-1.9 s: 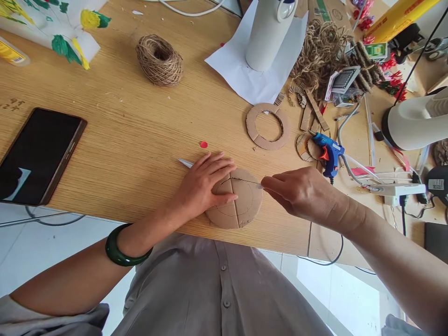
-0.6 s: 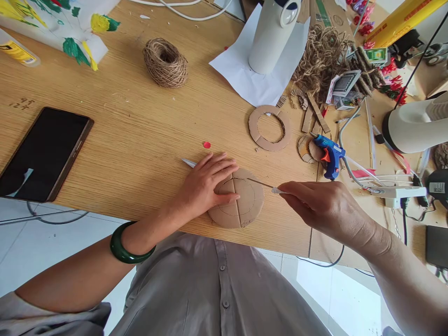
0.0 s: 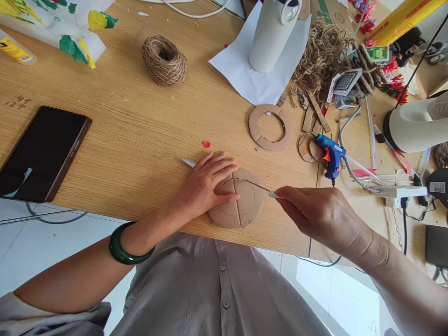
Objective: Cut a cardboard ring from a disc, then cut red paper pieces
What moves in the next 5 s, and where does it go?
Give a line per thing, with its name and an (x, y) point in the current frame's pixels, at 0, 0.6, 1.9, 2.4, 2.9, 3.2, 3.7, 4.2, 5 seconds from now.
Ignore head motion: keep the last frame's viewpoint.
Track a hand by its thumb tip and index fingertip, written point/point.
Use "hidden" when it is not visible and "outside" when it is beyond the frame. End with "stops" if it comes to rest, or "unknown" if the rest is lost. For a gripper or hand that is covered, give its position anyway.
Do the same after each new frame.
knife blade with white wrapped grip: (265, 189) (260, 186) hidden (264, 185) (264, 187) (261, 188) (258, 181) (256, 177) (260, 181)
right hand: (285, 195)/(284, 201) (275, 192)/(278, 199) unknown

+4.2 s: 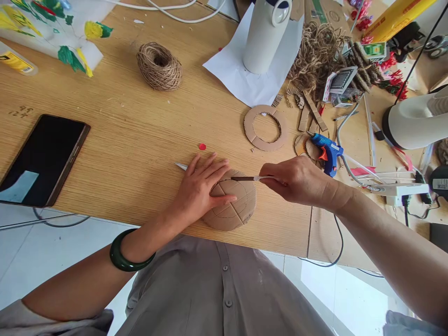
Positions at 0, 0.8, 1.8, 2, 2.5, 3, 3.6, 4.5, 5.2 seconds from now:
knife blade with white wrapped grip: (251, 178) (254, 182) (261, 180) (261, 186) (260, 191) (253, 189) (251, 185) (243, 179) (247, 179)
right hand: (263, 179)/(266, 183) (267, 184)/(266, 185) (278, 183)/(277, 187) (274, 194)/(273, 196) (275, 199)/(273, 201) (268, 192)/(275, 202) (263, 185)/(266, 191) (256, 179)/(254, 173) (258, 173)/(250, 157)

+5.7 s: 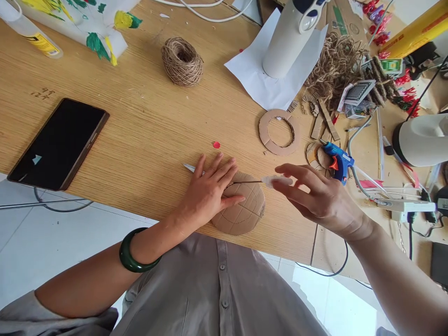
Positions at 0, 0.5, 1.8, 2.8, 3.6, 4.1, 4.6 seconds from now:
right hand: (290, 188)/(274, 185) (278, 194)/(269, 179) (281, 183)/(281, 190) (285, 190)/(288, 202) (290, 189)/(295, 199) (287, 190)/(292, 203) (290, 197)/(289, 210)

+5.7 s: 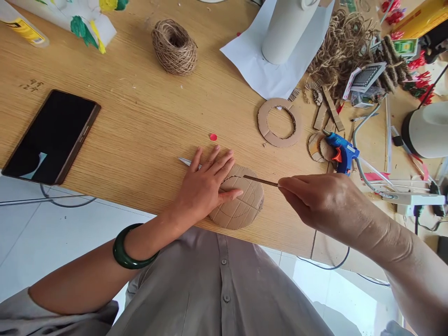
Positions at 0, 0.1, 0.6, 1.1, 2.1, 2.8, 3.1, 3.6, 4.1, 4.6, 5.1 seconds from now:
knife blade with white wrapped grip: (265, 181) (265, 182) (263, 180) (257, 178) hidden (264, 184) (263, 184) (260, 186) (250, 181) (255, 178) (255, 178)
right hand: (290, 185)/(296, 199) (288, 186)/(295, 200) (287, 183)/(294, 196) (283, 180)/(286, 192) unknown

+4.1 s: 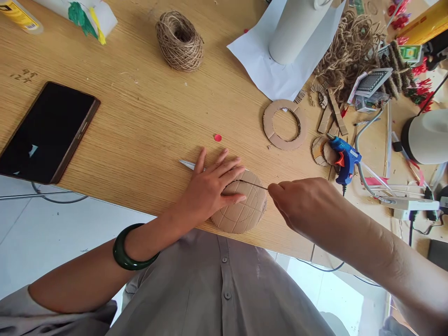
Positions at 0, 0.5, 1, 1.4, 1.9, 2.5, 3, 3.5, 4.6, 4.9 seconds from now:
knife blade with white wrapped grip: (255, 185) (260, 181) (260, 182) (270, 184) (268, 186) (259, 182) (265, 185) (269, 188) (269, 189) (267, 185)
left hand: (244, 194)/(248, 169) (249, 206)/(248, 149) (245, 191)/(249, 168) stops
right hand: (292, 196)/(288, 210) (293, 190)/(290, 201) (295, 191)/(291, 205) (299, 193)/(297, 207) (301, 198)/(297, 211) (297, 195)/(291, 204) (305, 201)/(300, 214) (300, 200)/(299, 213) (297, 201)/(298, 216) (298, 197)/(298, 209)

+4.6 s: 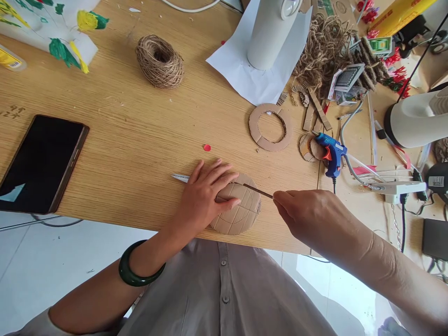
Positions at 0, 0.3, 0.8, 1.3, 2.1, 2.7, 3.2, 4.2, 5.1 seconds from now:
knife blade with white wrapped grip: (260, 191) (258, 188) (252, 187) (265, 188) (263, 192) (261, 192) (262, 193) (256, 189) (264, 169)
right hand: (286, 200)/(289, 214) (287, 196)/(288, 207) (277, 195)/(278, 204) (294, 201)/(293, 211) (290, 204)/(290, 213) (290, 205)/(290, 215) (286, 203)/(291, 217) (282, 199)/(287, 212) (269, 184)/(261, 186)

